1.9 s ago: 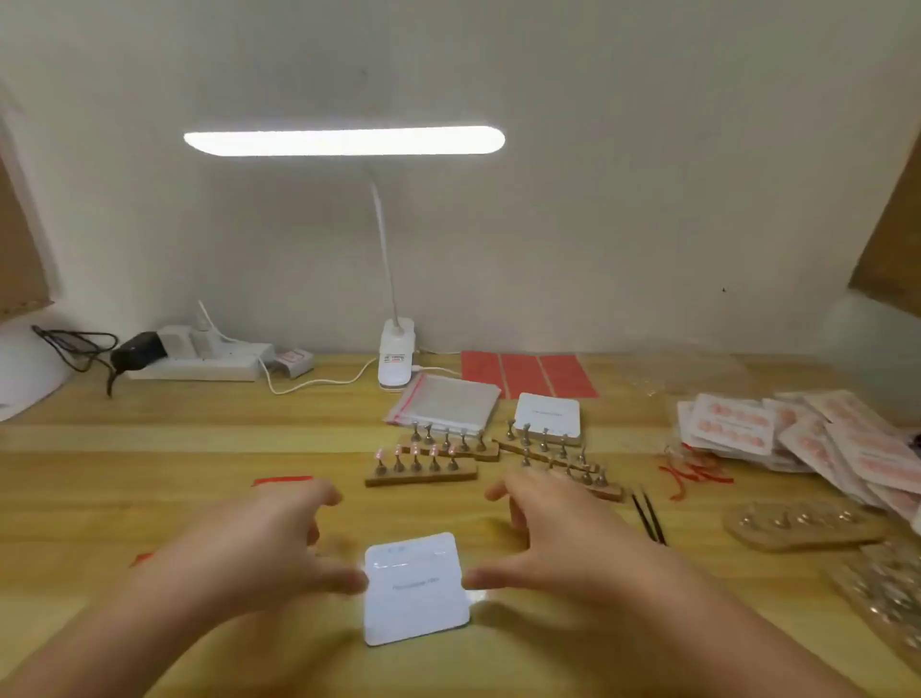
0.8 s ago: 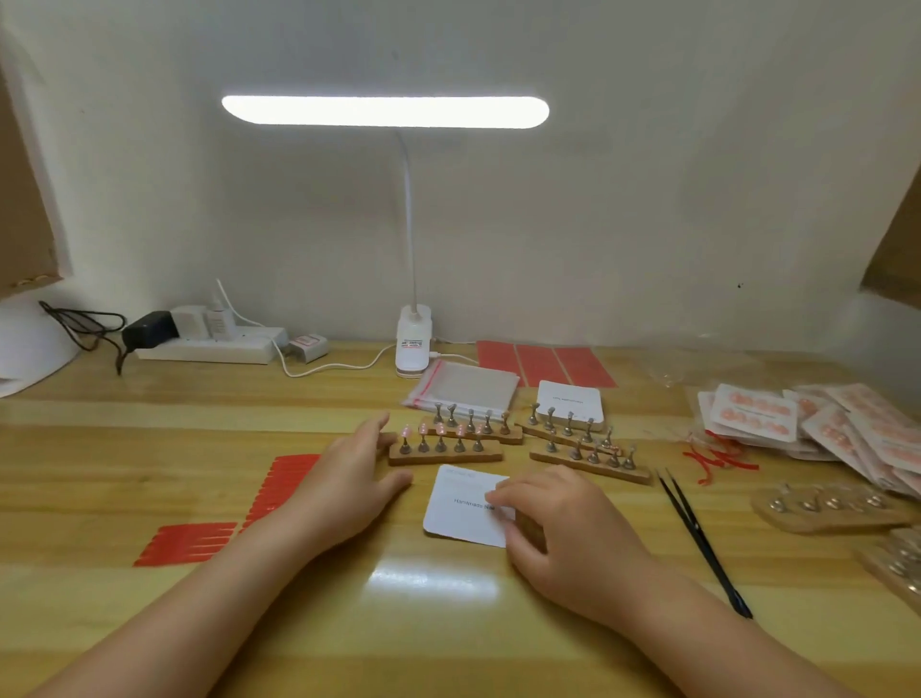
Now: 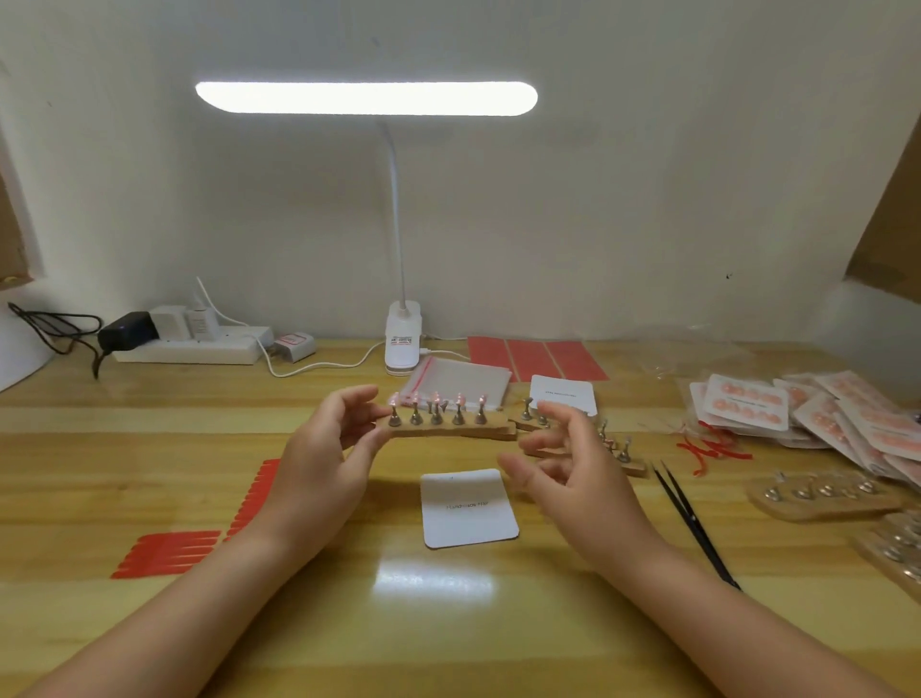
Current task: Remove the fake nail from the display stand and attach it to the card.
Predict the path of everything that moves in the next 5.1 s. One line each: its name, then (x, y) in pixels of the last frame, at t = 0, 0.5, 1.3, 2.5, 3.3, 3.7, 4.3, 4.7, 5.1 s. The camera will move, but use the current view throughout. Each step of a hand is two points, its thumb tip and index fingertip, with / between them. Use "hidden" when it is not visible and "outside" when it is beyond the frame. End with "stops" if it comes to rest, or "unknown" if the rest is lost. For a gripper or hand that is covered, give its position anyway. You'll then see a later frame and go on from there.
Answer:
wooden nail display stand: (448, 429) (479, 439) (450, 468) (448, 467) (439, 467) stops
metal nail holder peg: (394, 419) (428, 438) (407, 456) (445, 466) (449, 457) (452, 452) (456, 444) (500, 436) (467, 421)
metal nail holder peg: (416, 417) (452, 434) (427, 454) hidden hidden hidden hidden (436, 451) (436, 451)
metal nail holder peg: (436, 417) (473, 433) (445, 454) hidden hidden hidden hidden (454, 449) (454, 449)
pink fake nail: (394, 400) (427, 421) (407, 439) (442, 453) (444, 446) (442, 452) (427, 439) hidden hidden
pink fake nail: (416, 399) (449, 418) (427, 436) hidden hidden hidden hidden (436, 435) (436, 435)
pink fake nail: (436, 399) (472, 417) (445, 436) hidden hidden hidden hidden (454, 433) (454, 433)
left hand: (386, 431)/(380, 387) (422, 455)/(411, 399) (401, 460)/(398, 416) (442, 473)/(427, 420) (453, 463)/(445, 441) (448, 460)/(446, 450) (438, 446)/(445, 439) (443, 503)/(427, 515) (403, 438)/(404, 447)
right hand: (498, 455)/(529, 398) (517, 440)/(531, 409) (478, 455)/(504, 467) (445, 459)/(445, 473) (450, 460)/(444, 452) (451, 459)/(446, 458) (456, 453)/(453, 456) (500, 440)/(501, 448) (464, 422)/(467, 429)

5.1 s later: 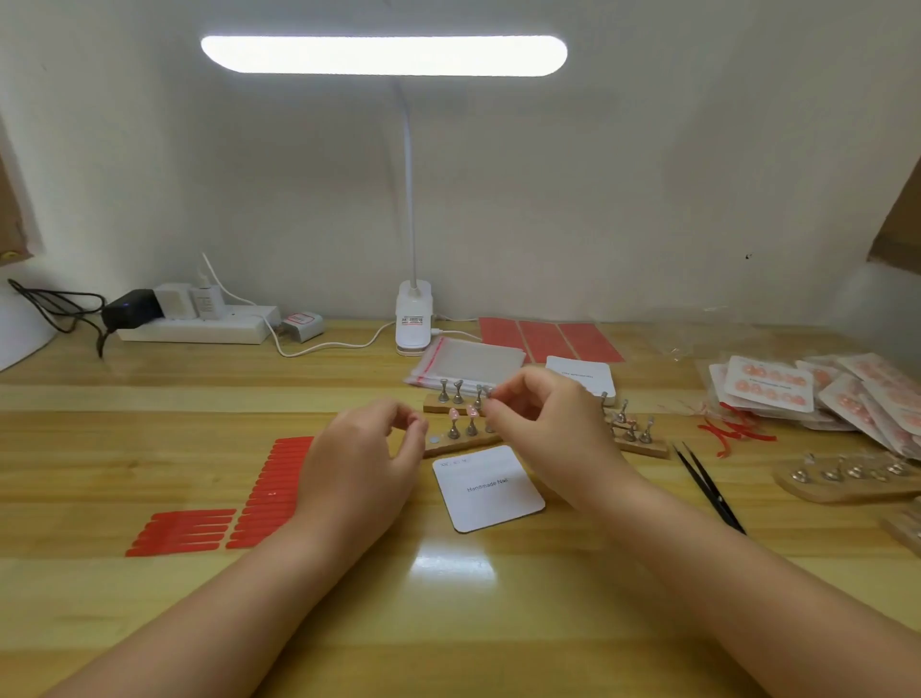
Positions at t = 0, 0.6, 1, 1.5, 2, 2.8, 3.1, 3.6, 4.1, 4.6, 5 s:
white Handmade Nail card: (488, 488) (488, 488) (488, 488) (488, 488) (489, 489) (483, 468) (474, 406) (501, 360) (511, 383) stops
metal nail holder peg: (488, 399) (436, 429) (439, 437) stops
pink fake nail: hidden hidden hidden (479, 414) (448, 425) (438, 424) (424, 361) (431, 336) (455, 362) (460, 363) (466, 363)
left hand: (421, 417)/(421, 426) (407, 407)/(406, 422) (409, 412)/(412, 425) (470, 433)/(482, 412) (450, 437)/(449, 408) (443, 430)/(441, 410) (428, 368)/(420, 346) (438, 353)/(432, 312) (457, 381)/(460, 331) (460, 381)/(461, 332) (466, 379)/(475, 339)
right hand: (484, 401)/(487, 408) (435, 425)/(439, 441) (442, 425)/(447, 445) (472, 409)/(471, 436) (487, 480)/(525, 454) (482, 508)/(513, 445) (497, 411)/(498, 393) (519, 371)/(524, 360) (509, 380)/(495, 356) (499, 386)/(492, 366) (500, 387)/(493, 365)

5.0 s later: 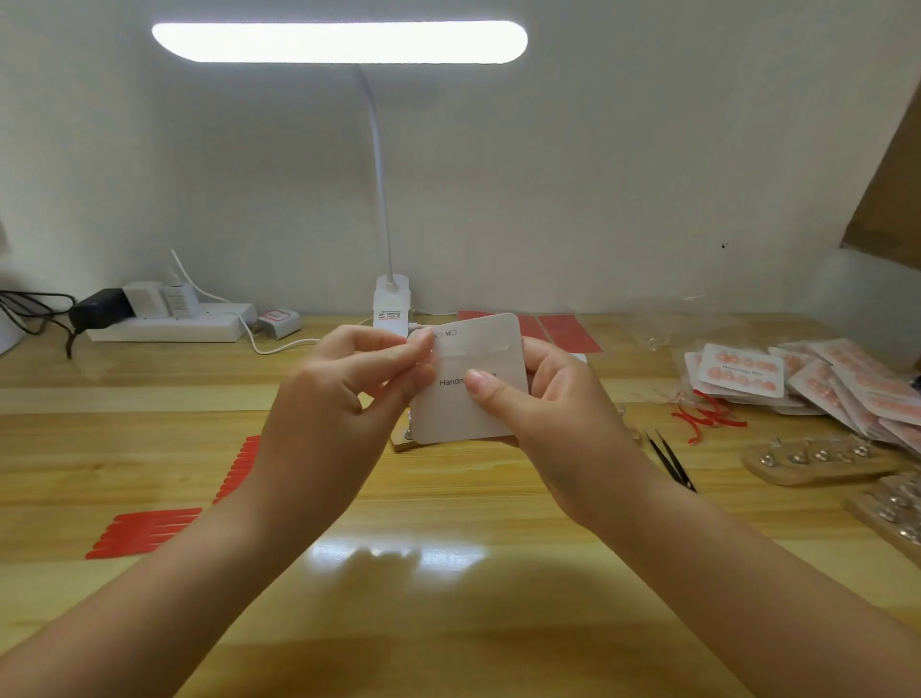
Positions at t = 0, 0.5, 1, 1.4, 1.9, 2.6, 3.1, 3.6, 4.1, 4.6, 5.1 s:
white Handmade Nail card: (466, 379) (471, 374) (463, 383) (453, 399) (455, 406) (448, 494) stops
wooden nail display stand: (404, 445) (404, 445) (404, 445) (404, 445) (404, 445) (404, 445) (404, 445) (434, 438) (438, 451) (415, 436) (415, 436)
metal nail holder peg: (410, 430) (410, 430) (410, 430) (410, 430) (410, 430) (410, 430) (410, 430) (428, 434) (416, 432) (404, 430) (404, 430)
metal nail holder peg: (426, 424) (426, 424) (426, 424) (426, 424) (426, 424) (426, 424) (426, 424) (441, 428) (450, 443) (470, 421) (449, 432)
pink fake nail: (429, 354) (434, 348) (424, 359) (413, 376) hidden hidden (417, 480) stops
pink fake nail: (425, 407) (425, 407) (425, 407) (425, 407) (425, 407) (425, 407) (425, 407) (445, 409) (452, 426) (468, 413) (446, 423)
pink fake nail: (444, 405) (444, 405) (444, 405) (444, 405) (444, 405) (444, 405) (444, 405) (461, 405) (468, 412) (438, 405) (438, 405)
left hand: (429, 370)/(438, 330) (446, 363)/(421, 313) (425, 362)/(390, 336) (418, 379)/(376, 353) (423, 377)/(429, 390) (428, 464)/(410, 449) (405, 423)/(375, 389) (435, 443)/(421, 386) (455, 463)/(438, 402) (407, 427)/(396, 392) (448, 434)/(443, 413)
right hand: (464, 378)/(455, 356) (470, 371)/(465, 343) (462, 375)/(453, 353) (453, 391)/(439, 364) (454, 398)/(442, 374) (435, 488)/(473, 445) (433, 482)/(468, 431) (451, 429)/(452, 442) (454, 434)/(446, 443) (463, 427)/(466, 432) (448, 437)/(442, 433)

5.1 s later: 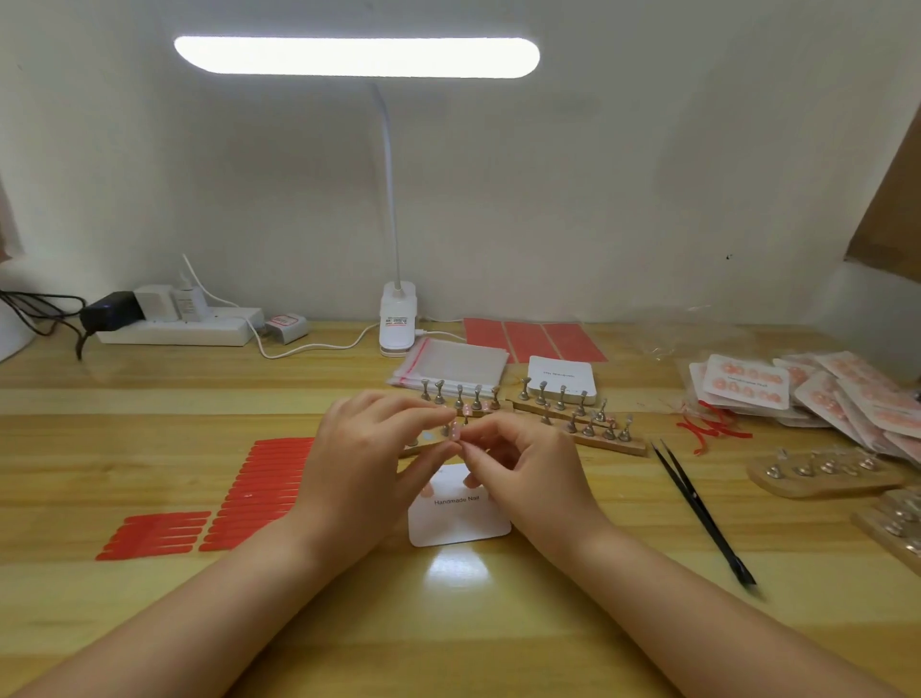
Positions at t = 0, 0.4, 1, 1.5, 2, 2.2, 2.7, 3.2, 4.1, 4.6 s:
metal nail holder peg: (458, 439) (455, 443) (450, 448) (446, 452) (470, 418) (464, 417) (425, 425) (428, 435) (428, 435) hidden
left hand: (457, 441)/(451, 420) (456, 446)/(449, 435) (455, 443)/(452, 438) (442, 425)/(445, 446) (399, 408)/(408, 425) (397, 409)/(404, 428) (388, 408)/(398, 421) (397, 403)/(407, 408) (446, 443)/(443, 434) (454, 450)/(456, 437)
right hand: (456, 444)/(450, 440) (458, 448)/(450, 447) (457, 446)/(451, 445) (453, 454)/(445, 453) (461, 428)/(463, 426) (456, 424)/(460, 430) (423, 419)/(424, 426) (438, 415)/(459, 448) (462, 442)/(461, 461) (454, 444)/(452, 449)

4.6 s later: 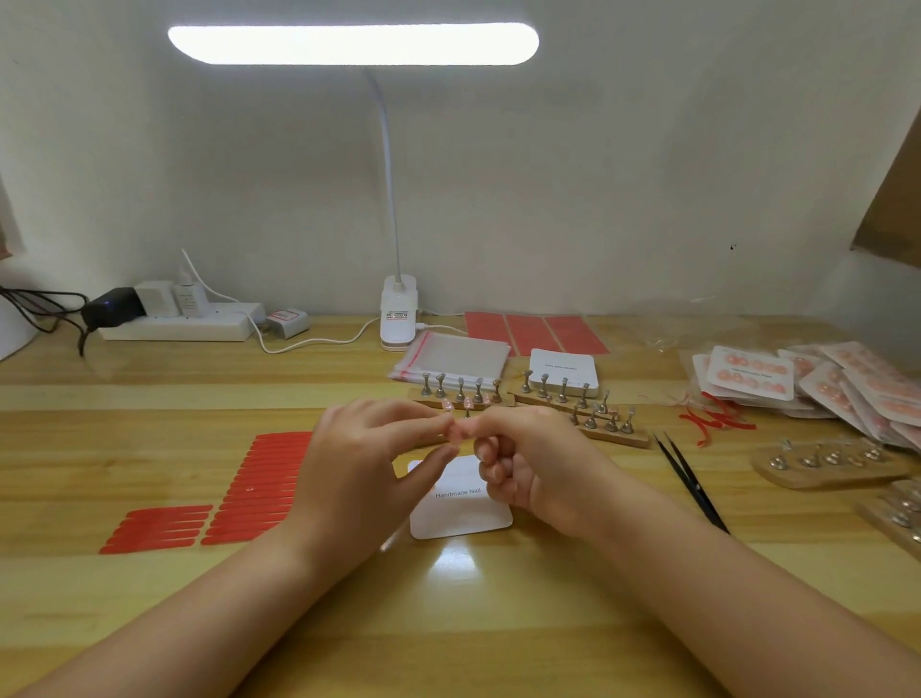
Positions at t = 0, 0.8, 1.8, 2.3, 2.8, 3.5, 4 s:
white Handmade Nail card: (460, 498) (455, 498) (444, 426) (447, 416) (463, 392) (462, 396) (463, 403)
pink fake nail: (453, 433) (429, 417) (403, 377) (411, 356) (441, 365) (443, 371) (448, 382)
left hand: (455, 443)/(457, 430) (440, 428)/(432, 415) (403, 386)/(404, 367) (412, 369)/(410, 342) (438, 372)/(435, 349) (440, 374)/(436, 352) (453, 387)/(440, 375)
right hand: (455, 437)/(453, 442) (460, 549)/(460, 449) (448, 477)/(467, 359) (444, 422)/(427, 380) (452, 394)/(435, 351) (443, 388)/(438, 356) (449, 384)/(442, 360)

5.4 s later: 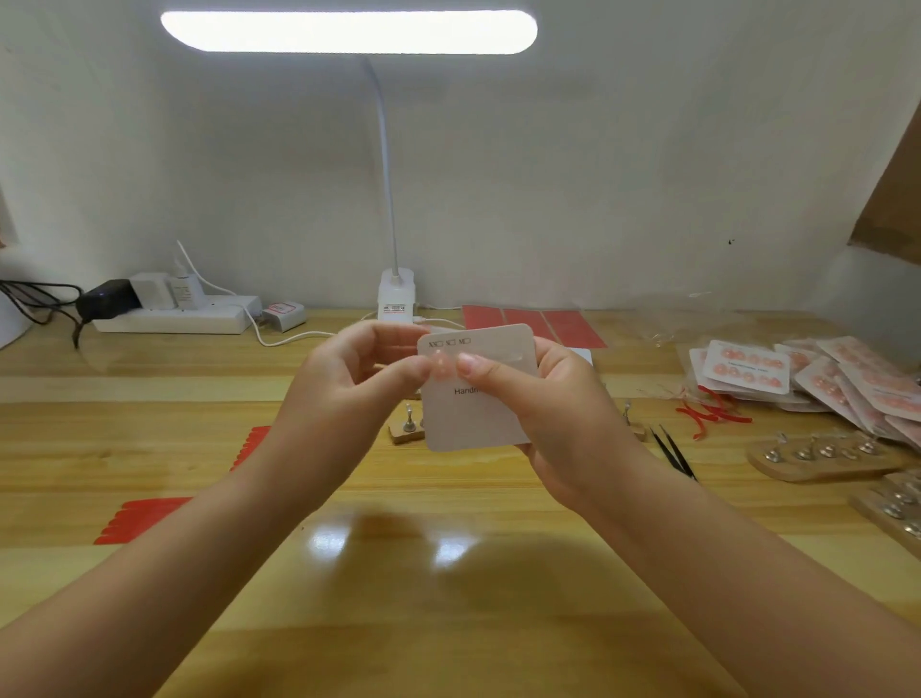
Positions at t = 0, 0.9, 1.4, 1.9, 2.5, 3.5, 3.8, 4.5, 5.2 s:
white Handmade Nail card: (478, 387) (477, 405) (450, 490) stops
wooden nail display stand: (410, 435) (410, 435) (410, 435) (446, 426) (456, 447) (427, 436) stops
metal nail holder peg: (410, 423) (410, 423) (410, 422) (410, 422) (448, 444) (422, 426) (422, 426) hidden hidden
metal nail holder peg: hidden hidden (426, 420) (425, 419) (458, 436) hidden hidden hidden hidden
metal nail holder peg: hidden hidden (444, 414) (444, 414) (470, 424) (449, 431) (446, 431) (439, 431) (434, 425)
pink fake nail: (439, 366) (441, 383) (423, 468) stops
pink fake nail: (458, 364) (458, 383) (439, 471) stops
pink fake nail: hidden hidden (444, 398) (443, 398) (472, 408) (446, 421) (443, 422) (433, 418) (422, 412)
left hand: (442, 359)/(438, 334) (427, 372)/(436, 351) (416, 445)/(414, 441) (411, 427)/(391, 372) (458, 460)/(442, 397) (450, 432)/(439, 413) (445, 430)/(443, 418) (425, 408)/(446, 424) (409, 396)/(441, 410)
right hand: (456, 364)/(453, 345) (448, 381)/(452, 364) (474, 467)/(476, 404) (470, 444)/(473, 434) (467, 421)/(462, 425) (455, 431)/(444, 423) (454, 433)/(443, 424) stops

